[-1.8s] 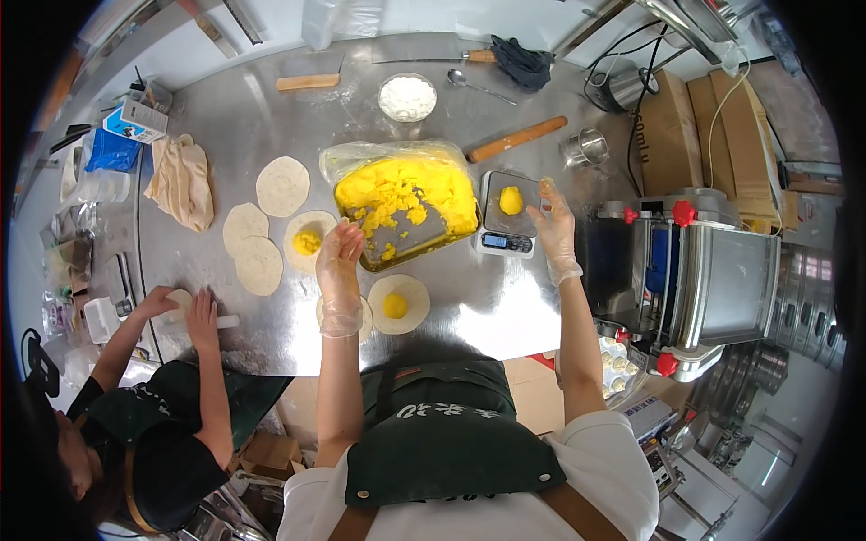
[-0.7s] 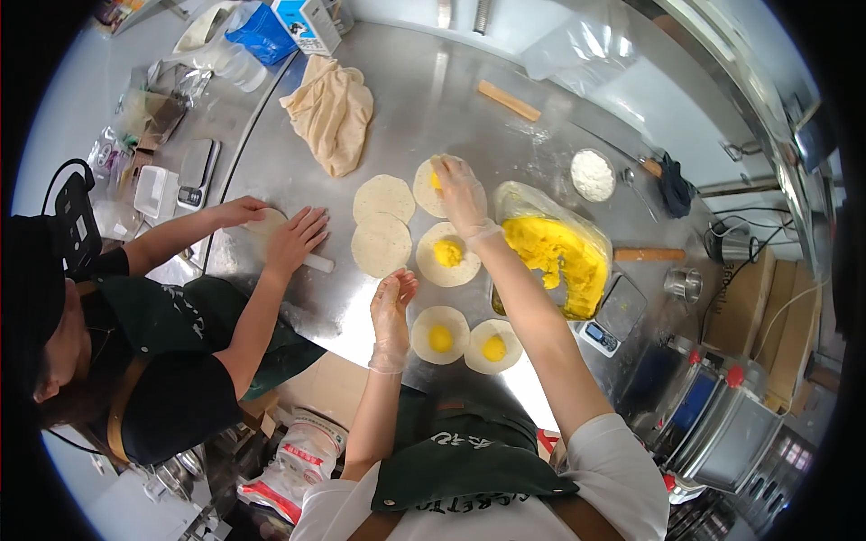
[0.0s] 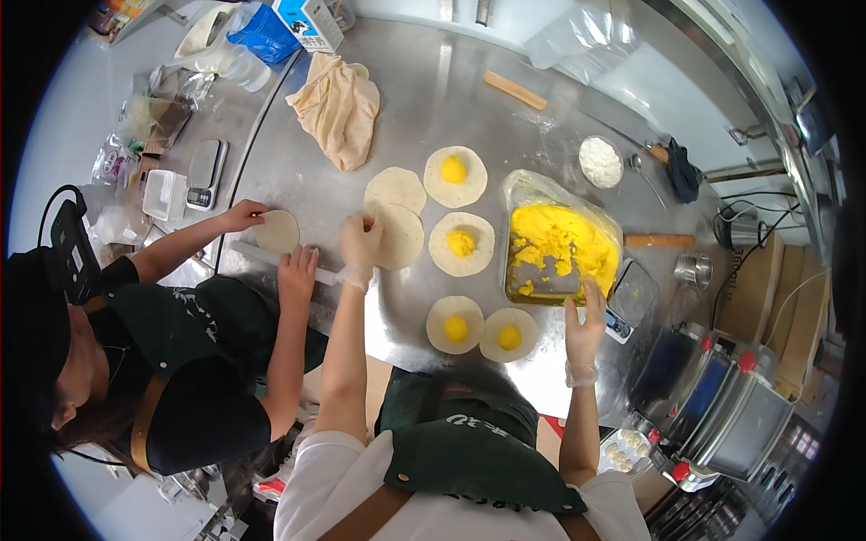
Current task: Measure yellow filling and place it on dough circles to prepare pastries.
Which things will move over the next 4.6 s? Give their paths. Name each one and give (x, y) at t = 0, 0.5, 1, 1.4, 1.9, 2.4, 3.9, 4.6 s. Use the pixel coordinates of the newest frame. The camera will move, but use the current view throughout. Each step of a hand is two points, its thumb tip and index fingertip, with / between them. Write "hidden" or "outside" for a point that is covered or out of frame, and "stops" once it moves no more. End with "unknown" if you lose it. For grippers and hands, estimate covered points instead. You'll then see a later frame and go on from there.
flat dough circle: (395, 235) (396, 268) (402, 285) stops
yellow filling ball: hidden hidden hidden (546, 254) (550, 281) (532, 286) (553, 277) (544, 291)
left hand: (383, 225)/(373, 220) (387, 271)/(373, 256) (495, 296)/(495, 277) (508, 294)/(510, 276) (550, 270)/(553, 257) (536, 267)/(539, 263) (538, 265)/(559, 259) (542, 264)/(562, 256)
right hand: (569, 302)/(585, 281) (578, 311)/(591, 290) (518, 253)/(551, 227) (521, 272)/(528, 254) (564, 288)/(553, 279) (556, 299)/(556, 280) (562, 258)/(565, 238) (551, 283)/(551, 262)

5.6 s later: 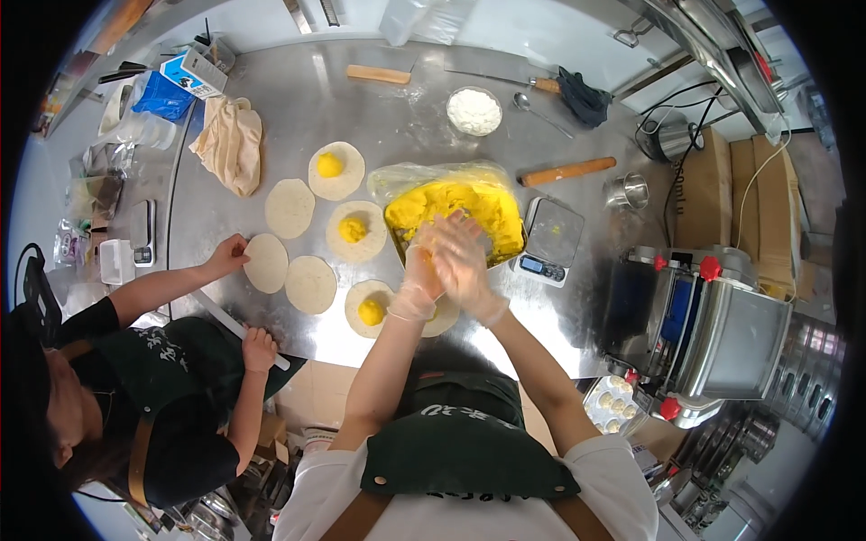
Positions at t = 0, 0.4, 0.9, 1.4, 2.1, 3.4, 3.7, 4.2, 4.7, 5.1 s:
yellow filling ball: (436, 256) (455, 253) (446, 251) (457, 255) (457, 254) (429, 246) (429, 247) (445, 252) (463, 257) (560, 228)
left hand: (426, 226)/(457, 217) (447, 230)/(460, 220) (434, 222)/(464, 214) (441, 227)/(463, 217) (447, 231)/(463, 220) (409, 227)/(429, 224) (404, 225)/(426, 220) (425, 233)/(453, 223) (437, 234)/(461, 221) (407, 229)/(429, 223)
right hand: (441, 253)/(431, 233) (458, 243)/(457, 213) (452, 233)/(442, 227) (467, 228)/(452, 210) (449, 237)/(443, 212) (466, 257)/(474, 241) (483, 248)/(481, 222) (443, 246)/(444, 212) (456, 278)/(459, 237) (545, 238)/(564, 213)

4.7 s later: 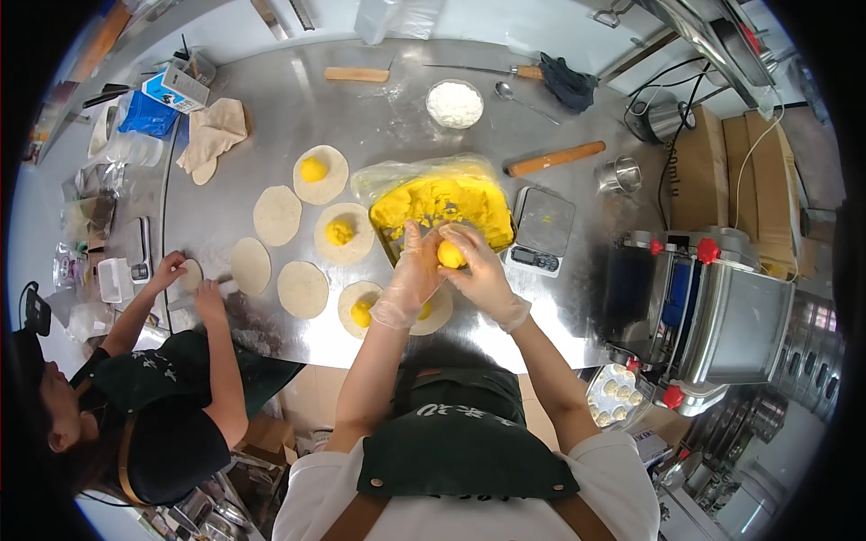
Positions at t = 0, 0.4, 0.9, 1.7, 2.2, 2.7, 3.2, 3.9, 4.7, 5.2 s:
yellow filling ball: (451, 253) (550, 217) (548, 219) (547, 217) (560, 219) (390, 283) (305, 288) (296, 290) stops
left hand: (424, 231)/(447, 216) (392, 228)/(416, 220) (374, 231)/(396, 219) (377, 236)/(393, 226) (391, 239)/(405, 231) (372, 269)/(386, 261) (310, 291)/(290, 270) (408, 272)/(394, 252) (414, 239)/(393, 216) (417, 215)/(440, 210)
right hand: (445, 274)/(445, 233) (535, 229)/(553, 202) (562, 232)/(584, 207) (538, 226)/(564, 201) (550, 219)/(565, 206) (473, 255)/(479, 228) (463, 282)/(463, 261) (402, 223)/(395, 200) (447, 220)/(447, 209) (447, 231)/(454, 210)

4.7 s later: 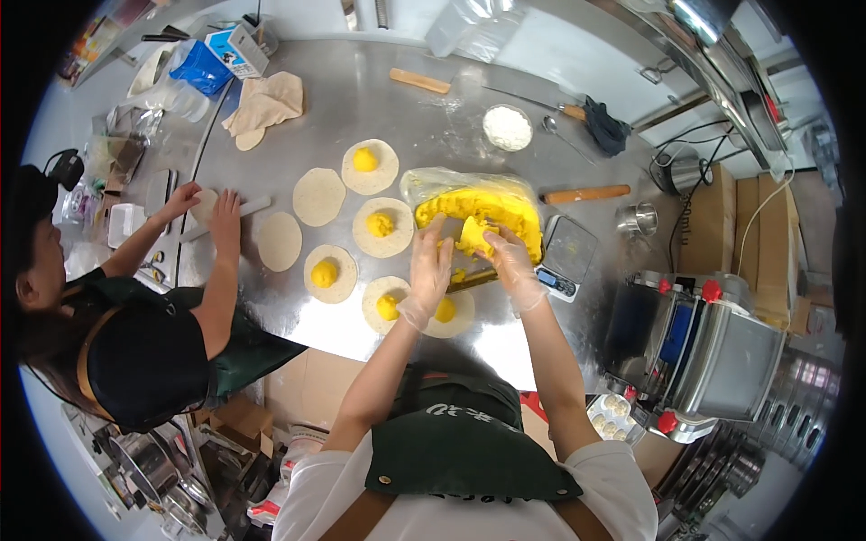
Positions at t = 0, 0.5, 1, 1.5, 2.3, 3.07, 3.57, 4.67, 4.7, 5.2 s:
yellow filling ball: (475, 235) (471, 245) (480, 243) (475, 247) (461, 253) (462, 254) (475, 262) (475, 261) (478, 259) (489, 255)
left hand: (452, 245)/(435, 219) (459, 222)/(479, 223) (442, 227)/(463, 227) (468, 232)/(479, 228) (433, 225)/(465, 231) (456, 228)/(486, 225) (461, 237)/(478, 229) (462, 237)/(486, 231) (465, 239)/(487, 234) (451, 242)/(476, 227)
right hand: (485, 233)/(484, 223) (486, 241)/(495, 224) (473, 237)/(476, 228) (484, 254)/(491, 240) (490, 256)/(495, 237) (464, 257)/(459, 236) (481, 234)/(477, 215) (479, 239)/(482, 216) (483, 233)/(485, 212) (477, 270)/(486, 239)

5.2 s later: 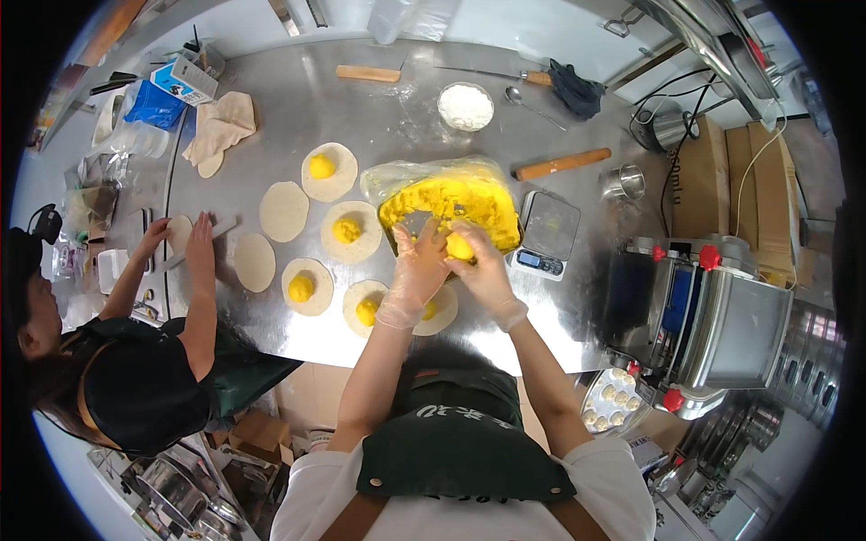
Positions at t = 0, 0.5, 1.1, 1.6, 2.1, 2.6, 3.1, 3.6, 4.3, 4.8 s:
yellow filling ball: (460, 245) (534, 226) (550, 224) (552, 225) (552, 225) (541, 223) (446, 275) (462, 262) (454, 274) (454, 269)
left hand: (421, 236)/(444, 216) (397, 226)/(420, 217) (378, 227)/(405, 217) (377, 226)/(402, 215) (401, 227)/(414, 217) (425, 225)/(446, 218) (426, 229)/(463, 214) (435, 238)/(464, 225) (434, 235)/(460, 215) (448, 241)/(464, 228)
right hand: (450, 263)/(453, 230) (518, 238)/(536, 210) (563, 230)/(569, 213) (455, 248)/(451, 236) (518, 248)/(526, 227) (522, 238)/(537, 208) (429, 274)/(435, 232) (472, 218)/(473, 191) (459, 249)/(459, 211) (450, 222)/(460, 189)

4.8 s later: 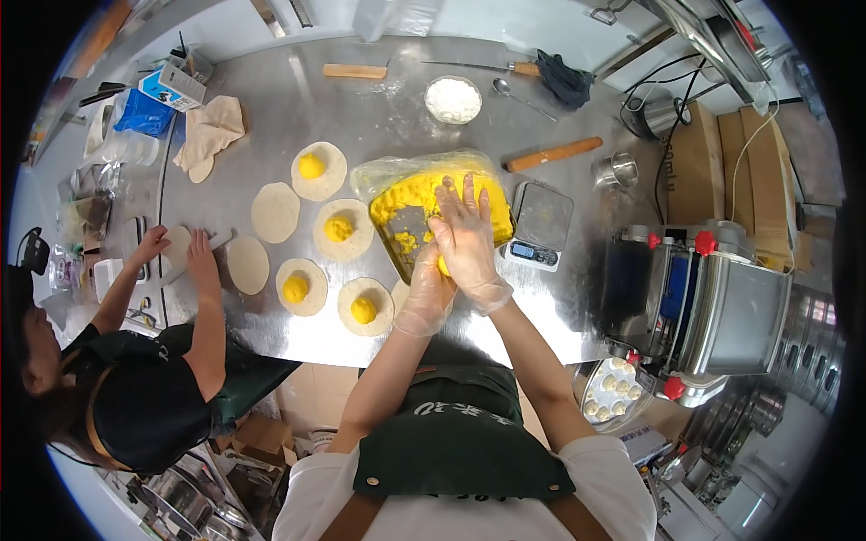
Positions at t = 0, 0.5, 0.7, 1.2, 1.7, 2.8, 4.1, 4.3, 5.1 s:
yellow filling ball: (445, 264) (438, 270) (455, 255) (432, 269) (447, 255) (429, 259) (267, 211) stops
left hand: (438, 236)/(454, 222) (407, 246)/(436, 219) (439, 234)/(461, 223) (411, 243)/(443, 217) (440, 238)/(452, 221) (400, 240)/(427, 231) (400, 264)/(378, 237) stops
right hand: (439, 216)/(448, 183) (421, 245)/(429, 214) (459, 213)/(464, 185) (409, 263)/(411, 224) (452, 204)/(466, 178) (477, 202)/(481, 185) (408, 217)/(403, 195) (395, 227)/(387, 203) (449, 234)/(447, 210)

